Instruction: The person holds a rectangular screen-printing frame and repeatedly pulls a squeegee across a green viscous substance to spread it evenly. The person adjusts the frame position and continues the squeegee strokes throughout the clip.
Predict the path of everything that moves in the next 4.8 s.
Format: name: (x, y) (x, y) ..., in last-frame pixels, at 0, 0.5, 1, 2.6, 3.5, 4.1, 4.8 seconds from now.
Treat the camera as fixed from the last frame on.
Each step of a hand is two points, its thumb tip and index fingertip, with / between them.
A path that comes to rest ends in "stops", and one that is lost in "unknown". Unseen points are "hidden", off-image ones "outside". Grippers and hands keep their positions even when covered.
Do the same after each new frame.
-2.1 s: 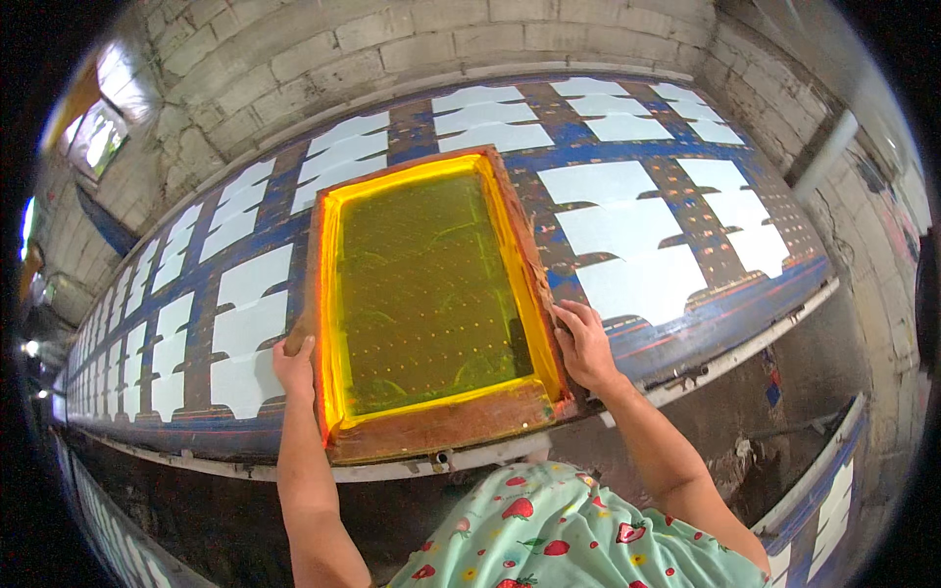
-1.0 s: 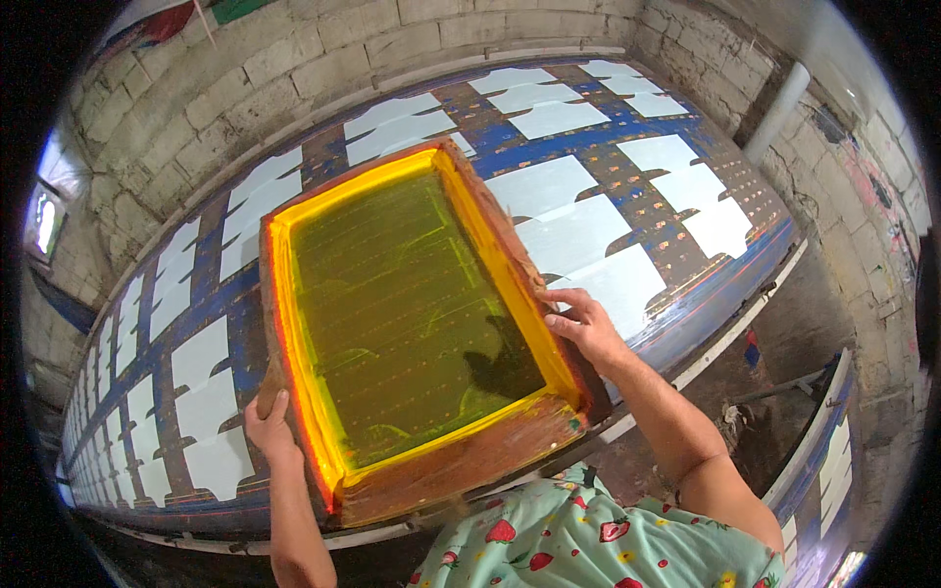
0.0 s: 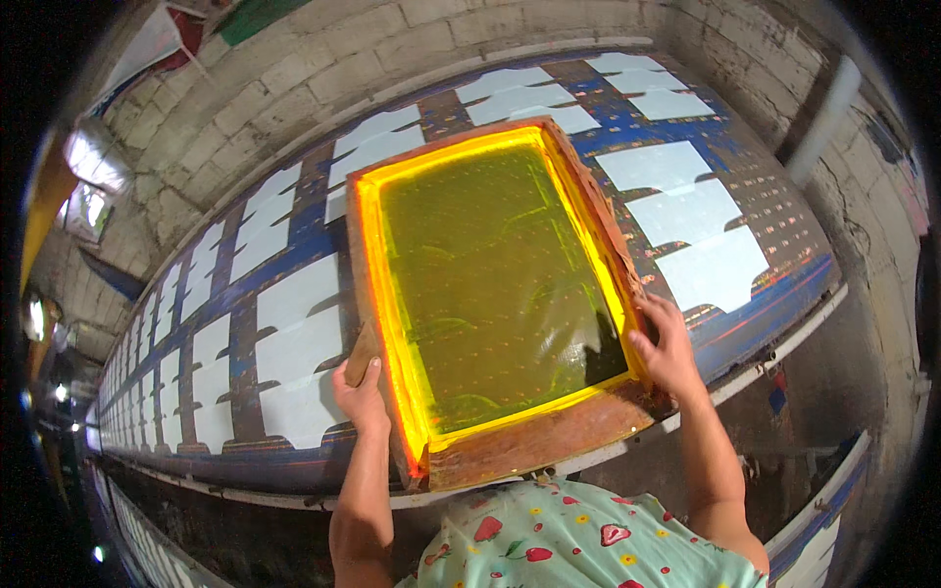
long wooden squeegee: (541, 440) (523, 427) (530, 436) (466, 204) (532, 440) (531, 433) (538, 438)
left hand: (374, 361)/(355, 358) (371, 348)/(370, 349) (379, 346)/(367, 339) (369, 365)/(362, 358) (381, 352)/(358, 345) (365, 356)/(346, 352) (372, 362)/(355, 357)
right hand: (634, 334)/(640, 298) (555, 434)/(528, 418) (551, 449)/(526, 427) (477, 207)/(468, 201) (523, 457)/(521, 429) (644, 348)/(647, 317) (642, 343)/(640, 320)

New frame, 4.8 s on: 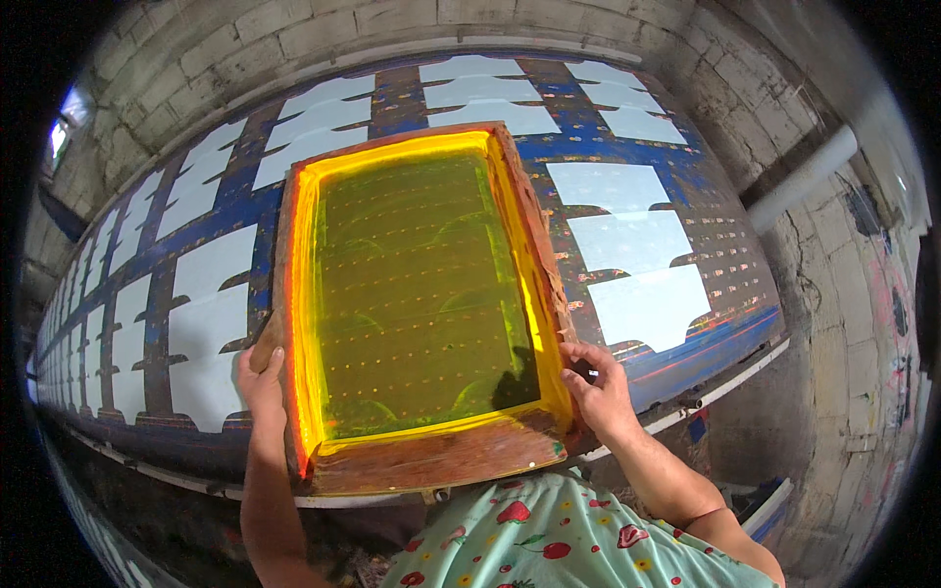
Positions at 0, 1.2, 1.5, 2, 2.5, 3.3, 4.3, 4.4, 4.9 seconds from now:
wooden screen-printing frame with yellow-green mesh: (421, 298) (655, 251) (654, 256) (641, 260) (650, 273) (639, 260) (627, 270) (628, 277) (635, 273)
long wooden squeegee: (438, 459) (682, 386) (681, 384) (683, 369) (687, 381) (615, 199) (616, 188) (627, 214) (671, 356)
left hand: (277, 350)/(262, 342) (519, 301)/(493, 293) (505, 297)/(491, 294) (521, 287)/(500, 287) (542, 282)/(512, 277) (533, 304)/(504, 299) (522, 308)/(492, 313) (529, 306)/(496, 308) (523, 300)/(495, 297)
right hand: (562, 375)/(563, 349) (732, 307)/(732, 293) (732, 319)/(734, 297) (700, 376)/(686, 359) (705, 387)/(688, 367) (626, 203)/(612, 190) (622, 195)/(612, 188) (636, 221)/(626, 212) (684, 358)/(671, 344)

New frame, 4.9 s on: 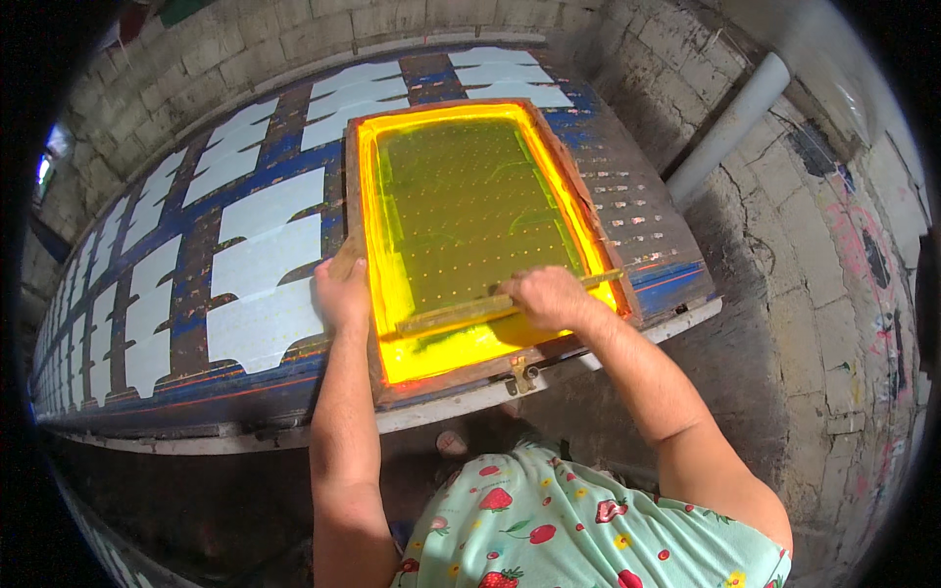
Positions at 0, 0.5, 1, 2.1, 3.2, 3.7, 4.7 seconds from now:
wooden screen-printing frame with yellow-green mesh: (478, 228) (472, 233) (480, 224) (604, 232) (671, 182) (612, 153) (588, 121)
long wooden squeegee: (509, 306) (520, 349) (506, 361) (620, 383) (739, 293) (701, 215) (657, 167)
left hand: (359, 262)/(337, 262) (340, 272)/(322, 269) (337, 281)/(319, 283) (399, 291)/(375, 290) (588, 302)/(560, 312) (630, 242)/(615, 261) (539, 129)/(524, 128)
right hand: (524, 307)/(508, 292) (536, 377)/(522, 346) (592, 257)/(593, 229) (725, 256)/(704, 236) (734, 183)/(712, 173) (658, 139)/(638, 135) (647, 130)/(631, 128)

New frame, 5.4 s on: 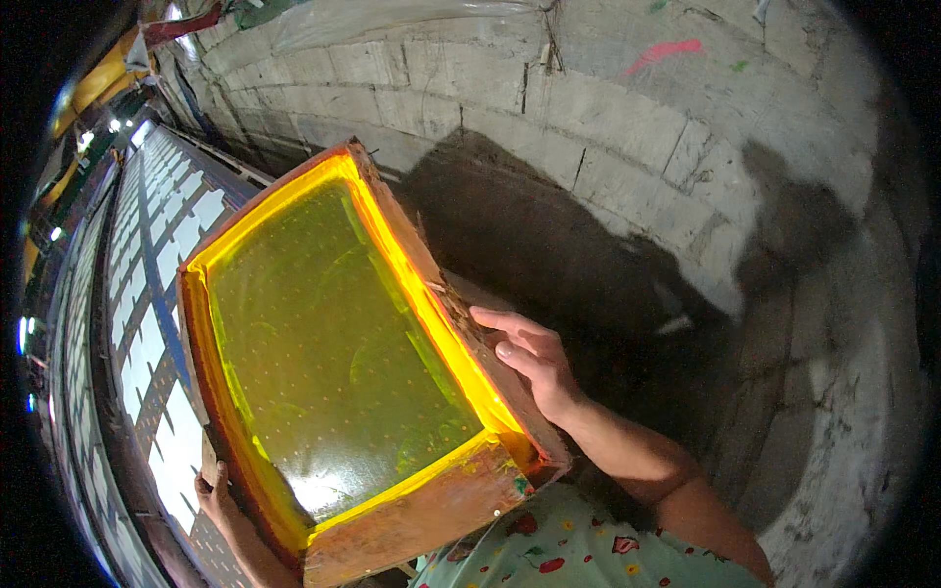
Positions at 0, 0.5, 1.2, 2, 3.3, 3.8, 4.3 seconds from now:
wooden screen-printing frame with yellow-green mesh: (341, 357) (434, 229) (410, 374) (258, 416) (220, 361) (204, 353) (199, 363)
long wooden squeegee: (423, 514) (548, 369) (573, 361) (381, 296) (280, 197) (256, 222) (260, 220)
left hand: (217, 461)/(208, 460) (270, 385)/(252, 391) outside (444, 539)/(457, 557) (352, 506)/(369, 504) (318, 505)/(348, 521) (315, 505)/(343, 523)
right hand: (501, 343)/(477, 308) (590, 174)/(559, 168) (452, 219)/(425, 226) (213, 261)/(204, 287) (296, 154)/(284, 172) (253, 199)/(255, 235) (256, 194)/(245, 239)

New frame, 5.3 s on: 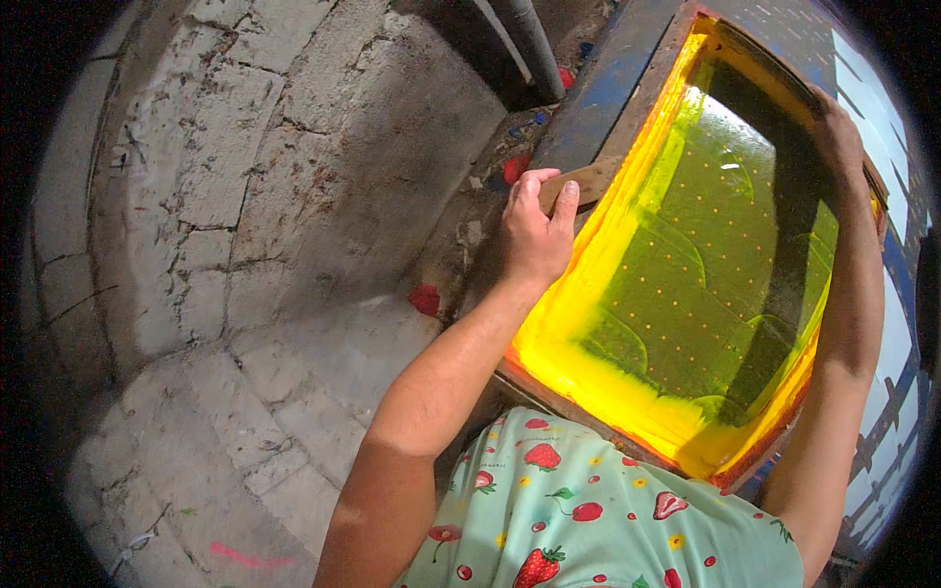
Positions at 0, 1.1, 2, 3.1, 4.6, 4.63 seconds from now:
wooden screen-printing frame with yellow-green mesh: (706, 257) (725, 254) (715, 215) (765, 238) (833, 358) (833, 358)
long wooden squeegee: (838, 140) (652, 388) (625, 405) (649, 413) (777, 508) (777, 509)
left hand: (571, 185)/(553, 174) (604, 167)/(566, 135) (566, 137)/(533, 117) (546, 114)/(525, 93) (776, 292)/(762, 281) (776, 291)/(762, 280)
right hand: (812, 105)/(808, 84) (674, 408)/(665, 376) (722, 448)/(751, 432) (779, 424)/(798, 407) (784, 520)/(803, 509) (770, 530)/(786, 518)

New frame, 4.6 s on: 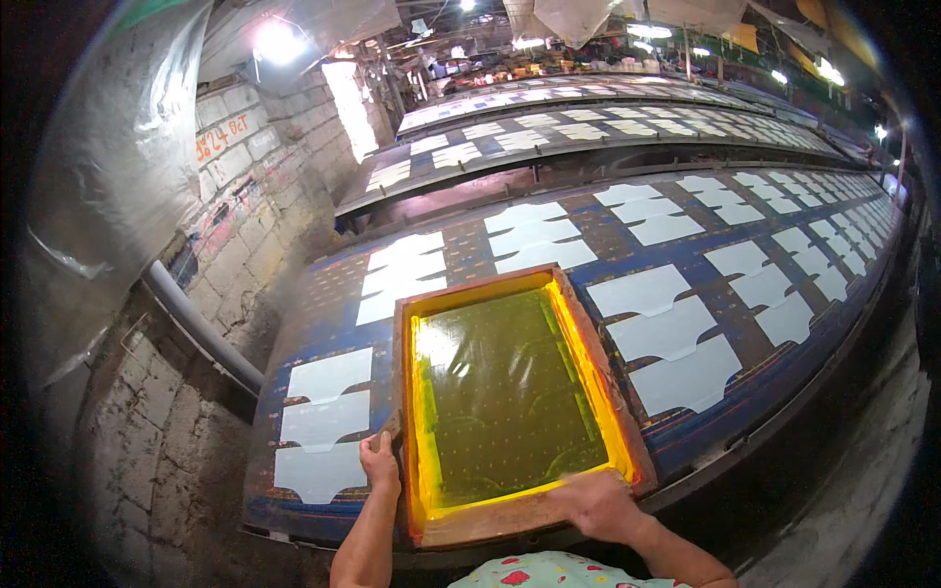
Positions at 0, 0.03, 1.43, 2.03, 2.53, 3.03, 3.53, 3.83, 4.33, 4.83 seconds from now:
wooden screen-printing frame with yellow-green mesh: (512, 404) (511, 404) (494, 396) (486, 386) (487, 387) (484, 392) (490, 391) (490, 388) stops
long wooden squeegee: (529, 513) (528, 514) (485, 386) (465, 286) (465, 299) (486, 418) (497, 484) (496, 488) stops
left hand: (386, 432)/(380, 435) (386, 432)/(380, 435) (384, 420)/(378, 420) (372, 432)/(369, 432) (372, 426)/(368, 429) (376, 410)/(371, 411) (387, 409)/(366, 406) (377, 412)/(358, 409) (371, 420)/(355, 418) (373, 424)/(359, 423)
right hand: (573, 508)/(567, 486) (561, 527)/(548, 508) (497, 391)/(481, 386) (473, 286)/(458, 283) (476, 300)/(466, 297) (502, 418)/(486, 410) (491, 501)/(491, 479) (510, 503)/(507, 485) (598, 421)/(597, 402) (600, 413)/(597, 400)

